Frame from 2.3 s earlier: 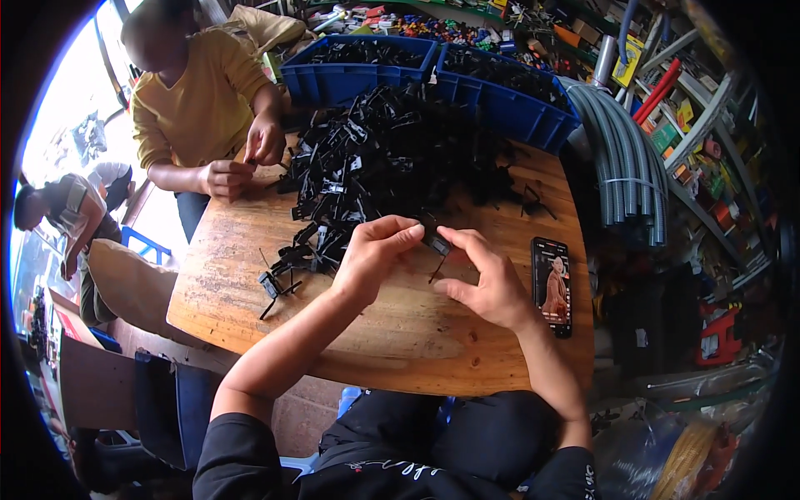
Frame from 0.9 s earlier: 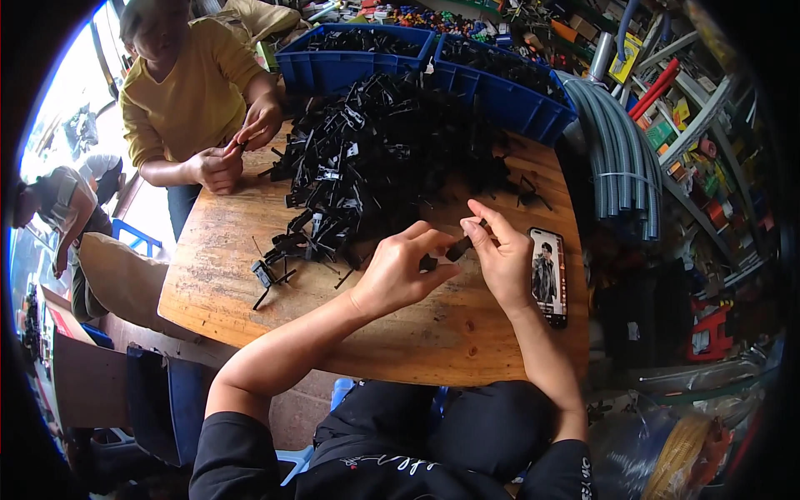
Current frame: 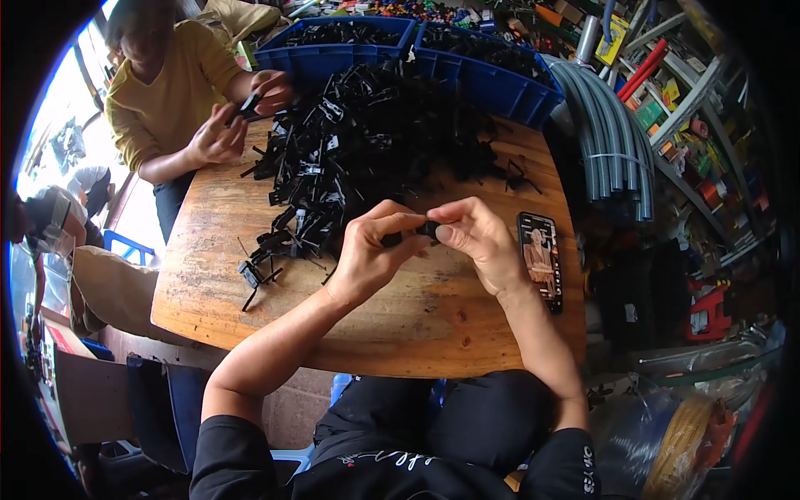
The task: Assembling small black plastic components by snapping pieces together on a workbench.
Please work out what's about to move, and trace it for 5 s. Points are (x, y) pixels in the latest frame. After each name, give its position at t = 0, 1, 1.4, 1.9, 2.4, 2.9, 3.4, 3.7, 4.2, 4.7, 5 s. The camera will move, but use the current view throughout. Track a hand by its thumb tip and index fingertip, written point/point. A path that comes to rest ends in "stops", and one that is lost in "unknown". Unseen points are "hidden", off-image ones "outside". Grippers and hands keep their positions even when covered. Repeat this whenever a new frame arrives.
black plastic clips: (391, 239) (388, 228) (348, 192) (398, 238) (380, 221) (388, 232) (386, 221) (377, 218) (380, 220) (348, 195) (373, 211)
black plastic clip: (429, 229) (414, 217) hidden hidden hidden hidden hidden hidden hidden hidden hidden
black plastic clip: hidden hidden (429, 216) (437, 216) (425, 216) (426, 221) (423, 216) (425, 225) (409, 209) hidden hidden
left hand: (426, 243)/(428, 224) (418, 223)/(412, 214) (376, 186)/(364, 177) (422, 233)/(426, 211) (420, 221)/(413, 212) (421, 233)/(414, 215) (416, 218)/(410, 209) (414, 212)/(411, 218) (417, 214)/(409, 215) (382, 190)/(374, 187) (405, 218)/(403, 204)
right hand: (443, 227)/(437, 221) (418, 229)/(418, 209) (457, 206)/(448, 197) (459, 211)/(459, 203) (448, 214)/(445, 202) (446, 212)/(436, 206) (432, 221)/(427, 218) (423, 238)/(426, 202) (411, 221)/(416, 202) (428, 224)/(412, 203) (444, 228)/(431, 211)

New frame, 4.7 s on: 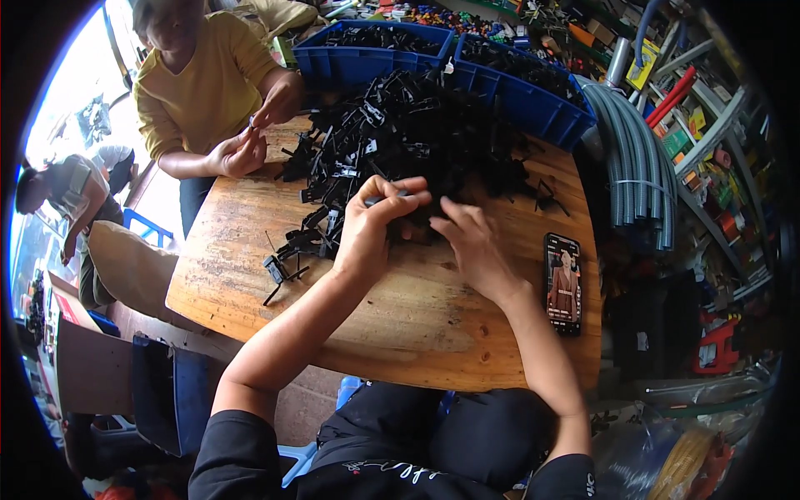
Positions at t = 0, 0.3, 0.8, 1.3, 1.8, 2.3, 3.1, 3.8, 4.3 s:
black plastic clips: (378, 201) (401, 220) (403, 223) (410, 232) (389, 220) (414, 240) (361, 196) (401, 227) (408, 242)
black plastic clip: hidden hidden hidden hidden hidden hidden (428, 215) (447, 221) (445, 232)
left hand: (412, 199)/(404, 196) (433, 229)/(432, 215) (439, 225)/(434, 217) (444, 237)/(437, 224) (433, 220)/(429, 218) (448, 238)/(437, 233) (361, 162)/(358, 164) (439, 226)/(431, 209) (445, 245)/(436, 230)
right hand: (453, 236)/(439, 214) (468, 242)/(457, 224) (473, 234)/(462, 226) (457, 231)/(454, 223) (449, 249)/(452, 222) (450, 242)/(449, 222) (435, 205)/(442, 194) (469, 220)/(471, 215) (459, 235)/(455, 227)

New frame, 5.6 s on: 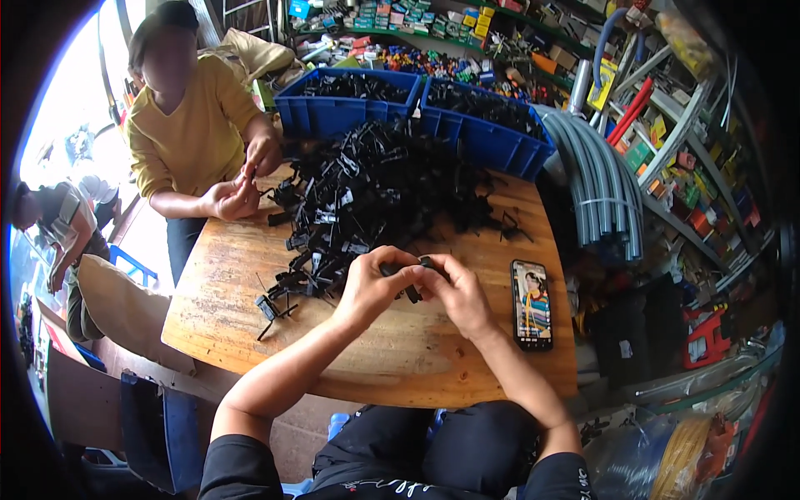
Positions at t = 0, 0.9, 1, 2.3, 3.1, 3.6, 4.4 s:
black plastic clips: (391, 270) (416, 290) (431, 286) hidden hidden hidden hidden
black plastic clips: hidden hidden hidden (457, 291) (436, 281) (423, 275) (430, 284)
left hand: (418, 269)/(413, 265) (436, 279)/(411, 218) (422, 278)/(398, 222) (408, 266)/(416, 248) (411, 273)/(420, 264) (427, 289)/(426, 269) (430, 295)/(424, 280)
right hand: (425, 273)/(418, 263) (435, 268)/(407, 273) (457, 257)/(425, 265) (457, 301)/(454, 286) (480, 266)/(476, 249) (439, 271)/(444, 263) (441, 281)/(441, 285)

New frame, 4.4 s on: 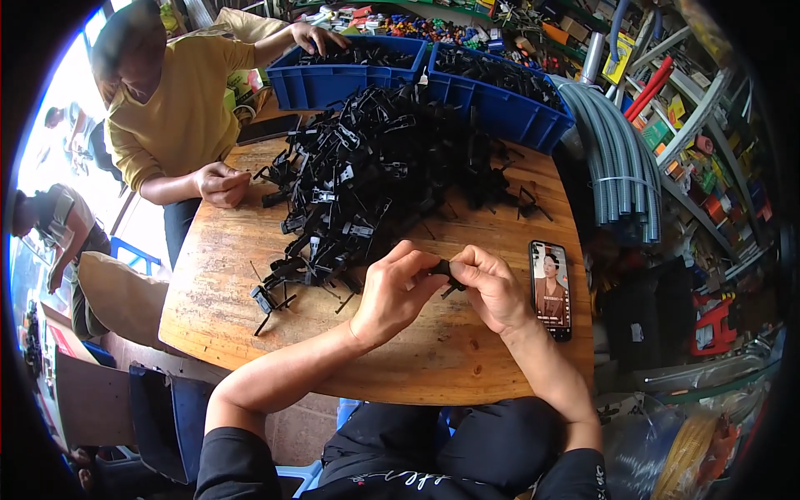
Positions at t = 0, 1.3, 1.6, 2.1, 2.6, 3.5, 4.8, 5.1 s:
black plastic clips: (441, 270) hidden (389, 241) (394, 251) (393, 257) (395, 259) (377, 237) (379, 241)
black plastic clip: hidden (402, 236) (426, 249) (436, 256) (425, 253) (432, 265) hidden hidden
left hand: (441, 282)/(435, 265) (380, 218)/(368, 217) (406, 248)/(407, 219) (423, 258)/(424, 246) (426, 264)/(421, 253) (428, 259)/(422, 259) (398, 231)/(395, 218) (413, 247)/(411, 234)
right hand: (454, 266)/(453, 271) (425, 248)/(412, 221) (446, 260)/(441, 242) (452, 244)/(462, 217) (437, 256)/(431, 249) (431, 275)/(431, 241) (427, 244)/(422, 243) (431, 251)/(427, 237)

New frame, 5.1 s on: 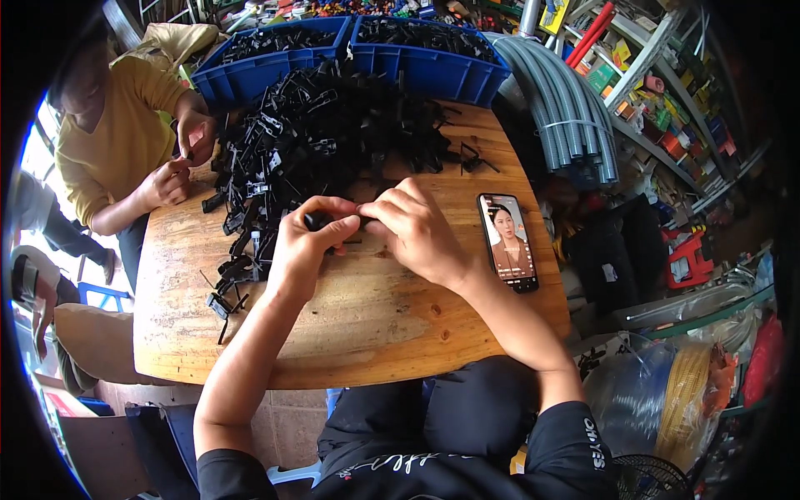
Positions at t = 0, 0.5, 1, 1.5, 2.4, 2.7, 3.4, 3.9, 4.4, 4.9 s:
black plastic clips: (318, 222) (321, 226) (330, 233) (334, 241) (335, 233) (343, 238) (333, 236) (315, 222) (333, 241) (330, 253)
black plastic clip: (364, 220) (369, 221) (368, 225) (368, 235) (375, 236) (369, 227) hidden hidden hidden hidden
black plastic clip: hidden hidden (378, 189) (378, 189) (378, 189) (378, 189) (382, 216) (365, 219) (370, 230) (371, 236)
left hand: (353, 222)/(350, 209) (356, 223)/(351, 219) (367, 233)/(361, 225) (365, 240)/(353, 226) (371, 229)/(366, 228) (374, 234)/(362, 227) (345, 212)/(333, 208) (355, 218)/(349, 207) (373, 242)/(362, 231) (357, 221)/(353, 226)
right hand: (374, 223)/(366, 209) (379, 218)/(375, 197) (379, 222)/(367, 213) (374, 219)/(372, 226) (379, 249)/(366, 213) (374, 239)/(371, 218) (401, 211)/(385, 196) (393, 217)/(380, 206) (381, 225)/(373, 225) (376, 252)/(368, 213)

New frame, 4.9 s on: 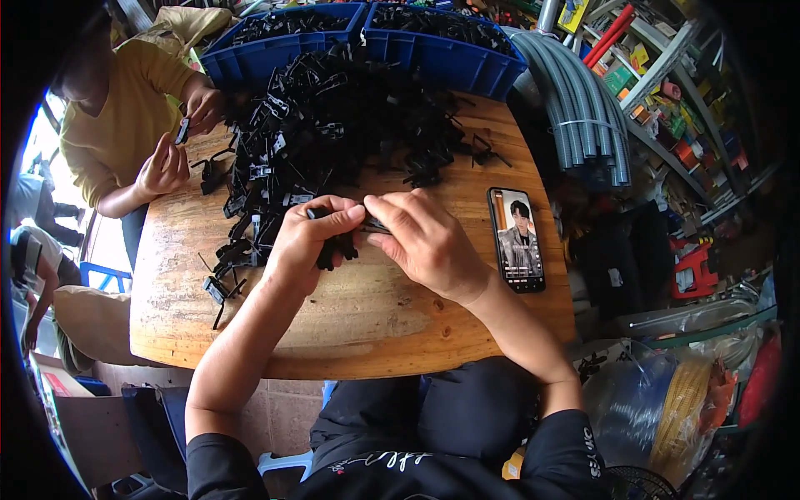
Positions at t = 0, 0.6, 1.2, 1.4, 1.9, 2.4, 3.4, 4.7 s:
black plastic clips: (331, 240) (339, 217) (392, 249) (424, 163) hidden hidden hidden hidden
black plastic clip: (374, 224) (372, 203) hidden hidden hidden hidden hidden hidden
black plastic clip: hidden hidden hidden hidden hidden (398, 167) (368, 203) (369, 208)
left hand: (360, 207)/(356, 213) (377, 217)/(363, 203) (397, 231)/(370, 153) (371, 222)/(349, 162) (356, 224)/(352, 171) (364, 211)/(358, 174) (359, 210)/(362, 192) (346, 198)/(351, 197)
right hand: (379, 241)/(372, 199) (381, 212)/(364, 210) (405, 200)/(371, 221) (451, 125)/(417, 142) (458, 51)/(449, 54) (397, 192)/(394, 186) (413, 177)/(390, 178) (374, 232)/(371, 193)

